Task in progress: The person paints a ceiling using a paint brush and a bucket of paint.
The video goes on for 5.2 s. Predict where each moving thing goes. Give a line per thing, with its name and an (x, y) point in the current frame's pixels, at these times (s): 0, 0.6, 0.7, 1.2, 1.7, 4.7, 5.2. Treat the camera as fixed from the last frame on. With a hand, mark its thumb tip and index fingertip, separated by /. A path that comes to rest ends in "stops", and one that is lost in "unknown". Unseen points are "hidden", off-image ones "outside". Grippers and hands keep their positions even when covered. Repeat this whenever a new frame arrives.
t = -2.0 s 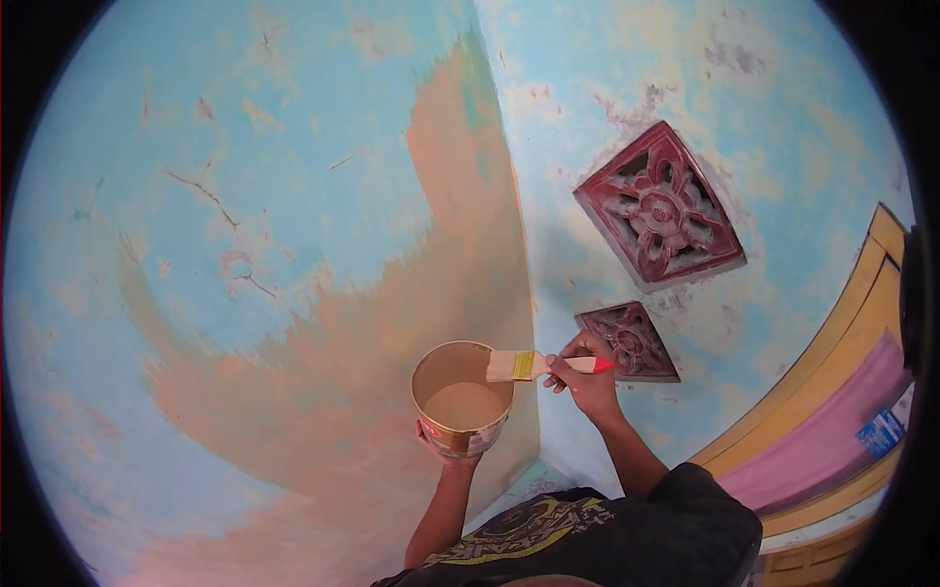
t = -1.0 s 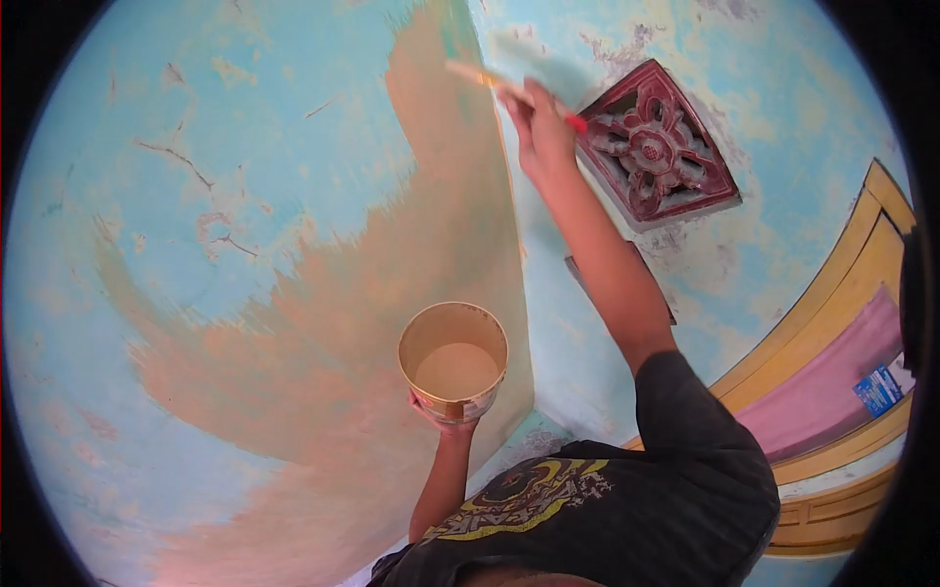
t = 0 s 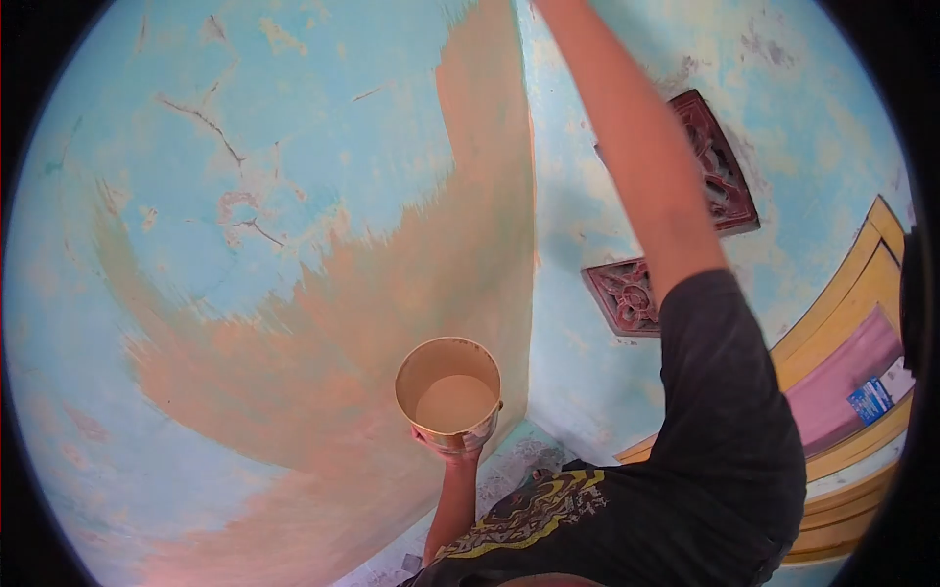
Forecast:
gold paint bucket: (448, 393) (440, 402) (438, 404) (435, 407) (436, 419) hidden (372, 488)
wooden paint brush with red tip: hidden outside outside (517, 29) (529, 157) hidden (491, 343)
left hand: (406, 420)/(435, 378) (396, 429)/(425, 385) (400, 431)/(426, 387) (397, 439)/(425, 393) (392, 448)/(420, 402) unknown
right hand: outside outside outside (520, 10)/(514, 12) (529, 139)/(523, 145) unknown

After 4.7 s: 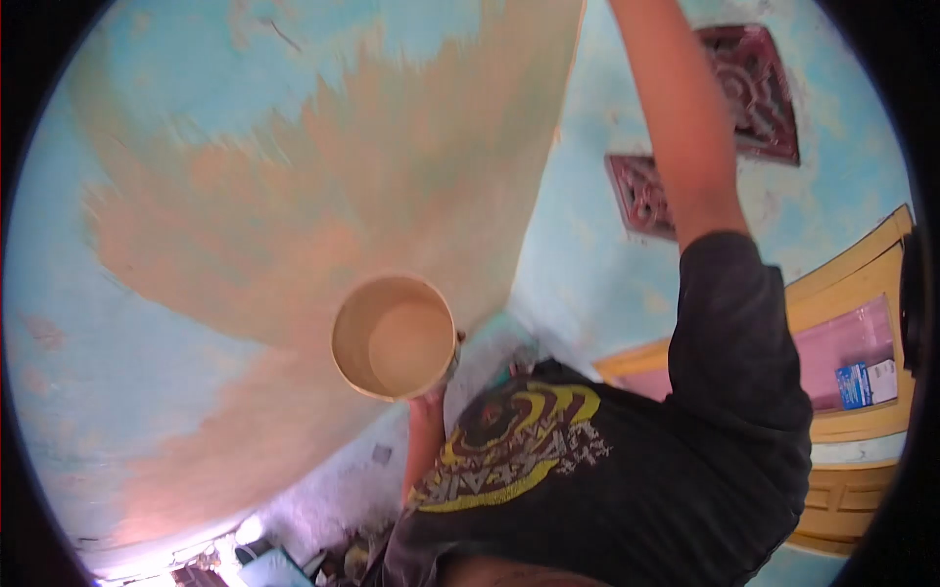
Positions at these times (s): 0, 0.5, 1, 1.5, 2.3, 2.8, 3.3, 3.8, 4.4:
gold paint bucket: hidden (366, 353) (391, 338) (413, 325) (445, 289) (447, 248) (457, 238) stops
wooden paint brush with red tip: hidden (508, 199) (505, 199) (500, 199) (456, 257) (519, 181) (550, 182) (562, 190) (606, 8)

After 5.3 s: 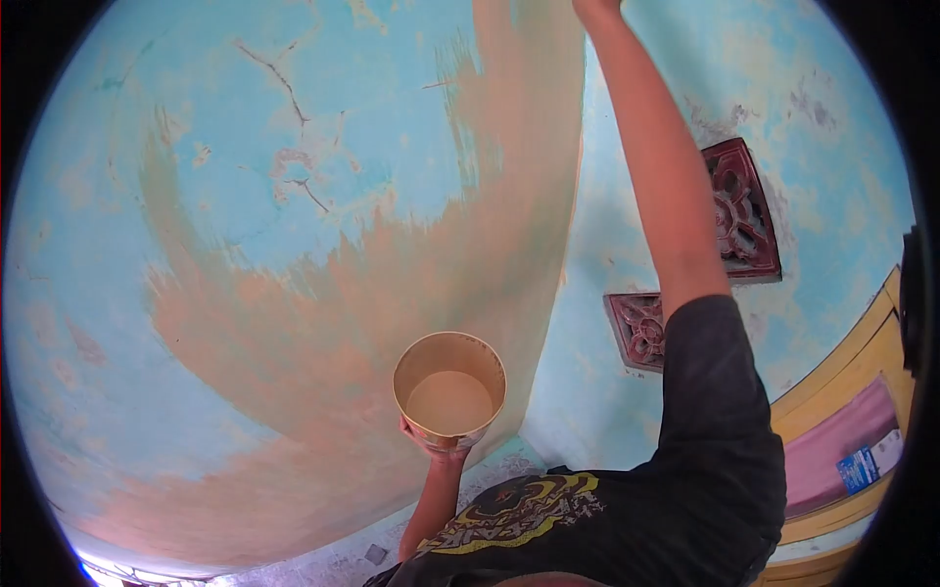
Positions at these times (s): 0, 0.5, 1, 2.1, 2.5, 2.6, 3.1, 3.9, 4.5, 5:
gold paint bucket: (455, 387) (454, 389) (442, 397) (403, 425) (396, 435) (392, 436) (413, 423) (433, 417) stops
wooden paint brush with red tip: (544, 212) (532, 225) hidden (523, 137) (503, 128) (497, 125) (437, 391) (450, 412) (472, 392) (485, 382)

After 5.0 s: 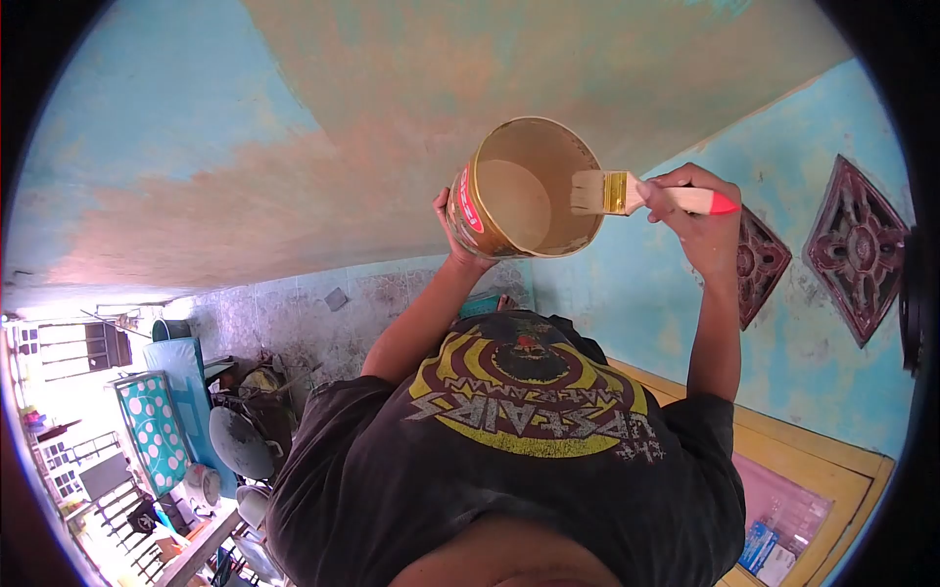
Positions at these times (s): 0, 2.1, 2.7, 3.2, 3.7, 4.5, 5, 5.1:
gold paint bucket: (527, 188) (459, 198) (462, 199) (451, 196) (443, 208) (393, 239) (346, 322) (333, 332)
wooden paint brush with red tip: (652, 195) hidden hidden (694, 127) (709, 86) outside (419, 204) (396, 188)
left hand: (442, 187)/(492, 162) (397, 211)/(442, 179) (396, 208)/(449, 167) (391, 217)/(430, 175) (399, 225)/(446, 185) (352, 249)/(387, 215) (325, 337)/(337, 299) (319, 343)/(330, 302)

